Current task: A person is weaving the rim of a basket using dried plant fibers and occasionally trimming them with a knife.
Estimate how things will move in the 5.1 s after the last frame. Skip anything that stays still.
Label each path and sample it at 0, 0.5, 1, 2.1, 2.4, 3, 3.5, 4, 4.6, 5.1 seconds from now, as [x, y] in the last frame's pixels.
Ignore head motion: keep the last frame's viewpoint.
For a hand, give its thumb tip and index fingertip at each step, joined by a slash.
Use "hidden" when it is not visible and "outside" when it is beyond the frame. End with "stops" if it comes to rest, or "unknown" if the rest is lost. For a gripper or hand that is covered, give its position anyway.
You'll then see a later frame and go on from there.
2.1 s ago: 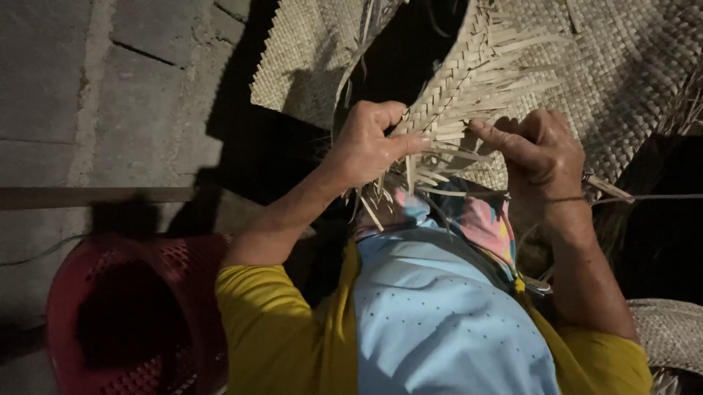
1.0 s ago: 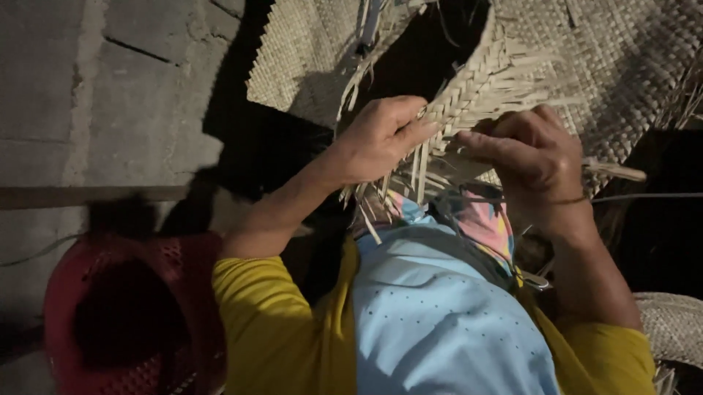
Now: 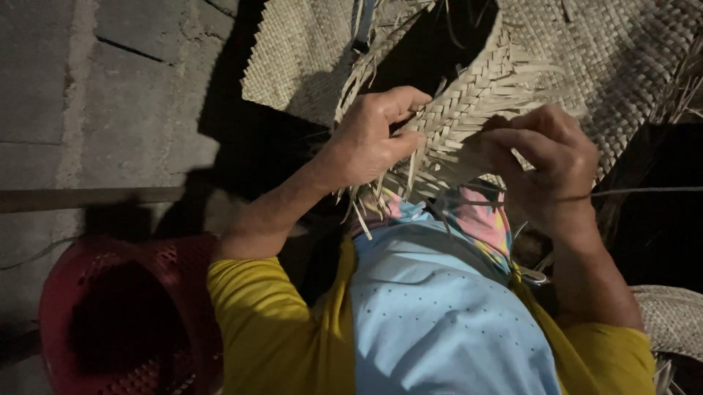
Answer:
woven straw basket: [450, 82] [441, 88] [427, 103] [422, 107] [423, 111] [433, 108] [440, 109] [449, 102] stops
slim metal weaving tool: hidden hidden hidden hidden hidden hidden [563, 211] [577, 206] [575, 215] [565, 198]
left hand: [423, 131]/[434, 106] [420, 139]/[435, 109] [387, 152]/[407, 121] [399, 176]/[400, 130] [394, 174]/[402, 149] [403, 159]/[413, 137] [410, 154]/[424, 135] [430, 146]/[436, 129] [423, 144]/[437, 126] [429, 149]/[441, 118]
right hand: [486, 132]/[489, 138] [445, 147]/[457, 151] [438, 177]/[437, 165] [461, 161]/[453, 167] [498, 157]/[485, 170] [496, 193]/[477, 184] [459, 186]/[447, 166] [470, 167]/[454, 154] [483, 165]/[451, 161] [457, 166]/[452, 166]

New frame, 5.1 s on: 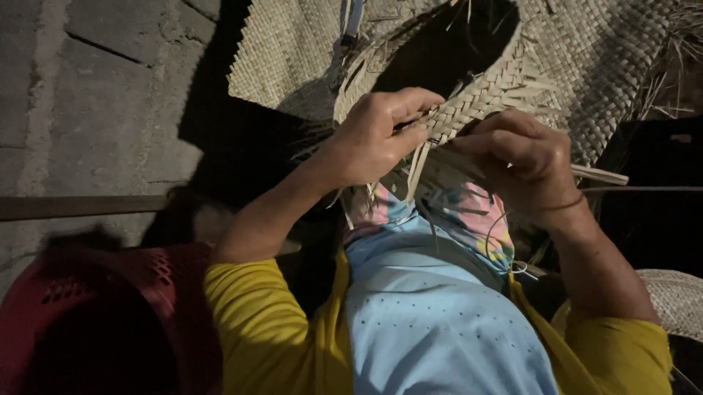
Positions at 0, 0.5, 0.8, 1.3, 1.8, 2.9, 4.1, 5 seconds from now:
slim metal weaving tool: [578, 171] [594, 178] [579, 171] [577, 169] [593, 178] [558, 176] [576, 163] [581, 163]
left hand: [434, 130]/[445, 99] [425, 132]/[445, 104] [422, 136]/[440, 107] [414, 134]/[440, 96] [429, 141]/[468, 89] [426, 112]/[431, 112] [427, 140]/[411, 142] [429, 137]/[415, 140]
right hand: [463, 148]/[458, 147] [472, 157]/[449, 146] [460, 155]/[449, 152] [456, 147]/[461, 147] [468, 143]/[472, 143] [443, 140]/[443, 145] [457, 143]/[454, 139] [456, 144]/[455, 142]

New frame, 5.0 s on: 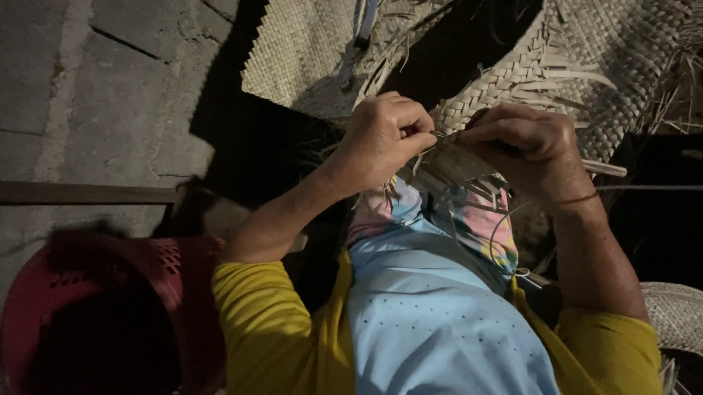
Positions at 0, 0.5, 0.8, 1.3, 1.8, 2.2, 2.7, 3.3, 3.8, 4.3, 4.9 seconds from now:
slim metal weaving tool: [587, 166] [578, 169] [577, 180] [585, 190] [574, 195] [595, 196] [597, 198] [586, 178] [592, 181] [594, 173] [590, 163]
left hand: [437, 137]/[422, 139] [448, 135]/[438, 126] [451, 119]/[429, 116] [433, 120]/[423, 131] [431, 155]/[411, 148] [432, 144]/[387, 137] [437, 132]/[389, 135] [436, 128]/[401, 129] [437, 135]/[451, 117] [438, 138]/[454, 121] [436, 131]/[456, 97]
right hand: [463, 144]/[462, 142] [461, 150]/[458, 144] [467, 151]/[458, 141] [471, 161]/[462, 137] [478, 155]/[456, 141] [490, 156]/[475, 134] [513, 148]/[478, 135] [474, 161]/[468, 139] [479, 158]/[467, 141] [476, 156]/[457, 147] [476, 149]/[473, 146]

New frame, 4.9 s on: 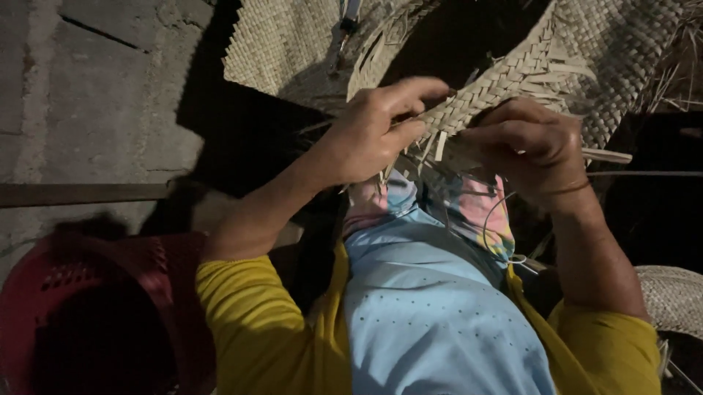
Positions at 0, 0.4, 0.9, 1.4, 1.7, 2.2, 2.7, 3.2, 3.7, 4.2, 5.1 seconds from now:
woven straw basket: [464, 75] [466, 72] [453, 76] [478, 73] stops
slim metal weaving tool: [587, 154] [581, 163] [568, 163] [594, 176] [580, 177] [572, 178] [573, 177] [573, 175] [573, 178] [573, 174] [569, 173]
left hand: [427, 122]/[447, 86] [429, 124]/[442, 75] [433, 122]/[448, 121] [437, 124]/[457, 99] [456, 129]/[465, 118] [419, 95]/[433, 78] [437, 100]/[448, 93] [454, 135]/[452, 84] [456, 100]/[448, 97] [445, 134]/[438, 108] [451, 86]/[398, 117]
right hand: [469, 140]/[465, 137] [463, 132]/[463, 134] [452, 125]/[455, 131] [483, 117]/[483, 120] [467, 121]/[467, 121] [460, 128]/[461, 129] [465, 130]/[464, 134] [457, 135]/[459, 133] [457, 137]/[459, 131] [456, 136]/[459, 132] [452, 141]/[459, 140]

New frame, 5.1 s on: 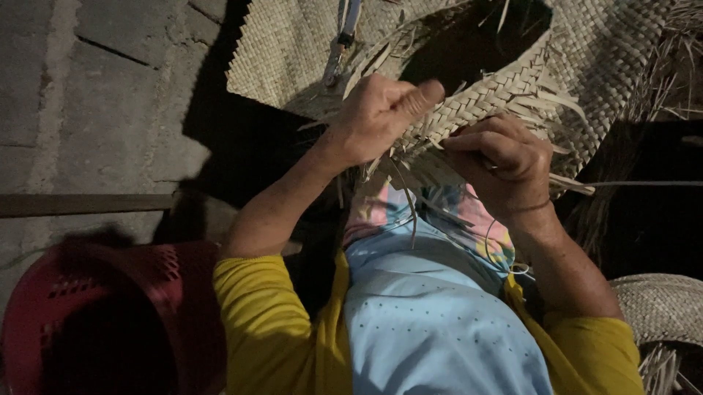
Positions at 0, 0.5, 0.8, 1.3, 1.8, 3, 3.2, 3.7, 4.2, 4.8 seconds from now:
slim metal weaving tool: [555, 179] [554, 181] [556, 191] [601, 212] [580, 196] hidden hidden hidden [617, 213] [583, 208]
left hand: [436, 97]/[389, 126] [428, 141]/[421, 131] [423, 136]/[423, 132] [416, 136]/[413, 137] [420, 140]/[378, 131] [419, 139]/[375, 133] [417, 135]/[375, 132] [420, 139]/[382, 145] [424, 137]/[381, 127] [432, 128]/[392, 138]
right hand: [442, 148]/[448, 147] [446, 144]/[445, 142] [450, 154]/[449, 151] [486, 162]/[487, 169] [477, 152]/[468, 150] [464, 140]/[476, 142] [471, 151]/[483, 164] [480, 157]/[477, 164] [527, 172]/[515, 186] [479, 164]/[463, 152]

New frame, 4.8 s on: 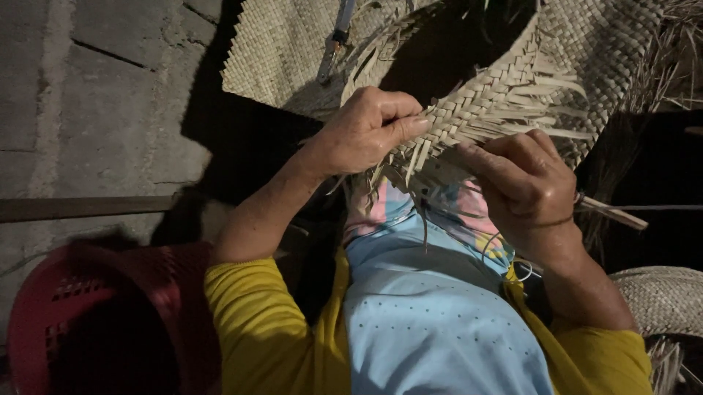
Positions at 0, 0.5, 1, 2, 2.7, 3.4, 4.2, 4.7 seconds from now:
slim metal weaving tool: [582, 202] [583, 202] [581, 198] [567, 184] [555, 174] [553, 172] [550, 183] [543, 188]
left hand: [429, 124]/[388, 135] [430, 123]/[392, 137] [429, 125]/[391, 141] [428, 118]/[412, 143] [438, 111]/[429, 133] [440, 109]/[408, 134] [436, 155]/[435, 152] [429, 127]/[424, 127]
right hand: [476, 159]/[460, 147] [470, 164]/[459, 150] [466, 163]/[455, 151] [455, 147]/[450, 151] [463, 150]/[441, 157] [459, 142]/[445, 130] [462, 142]/[447, 127] [450, 139]/[439, 123]

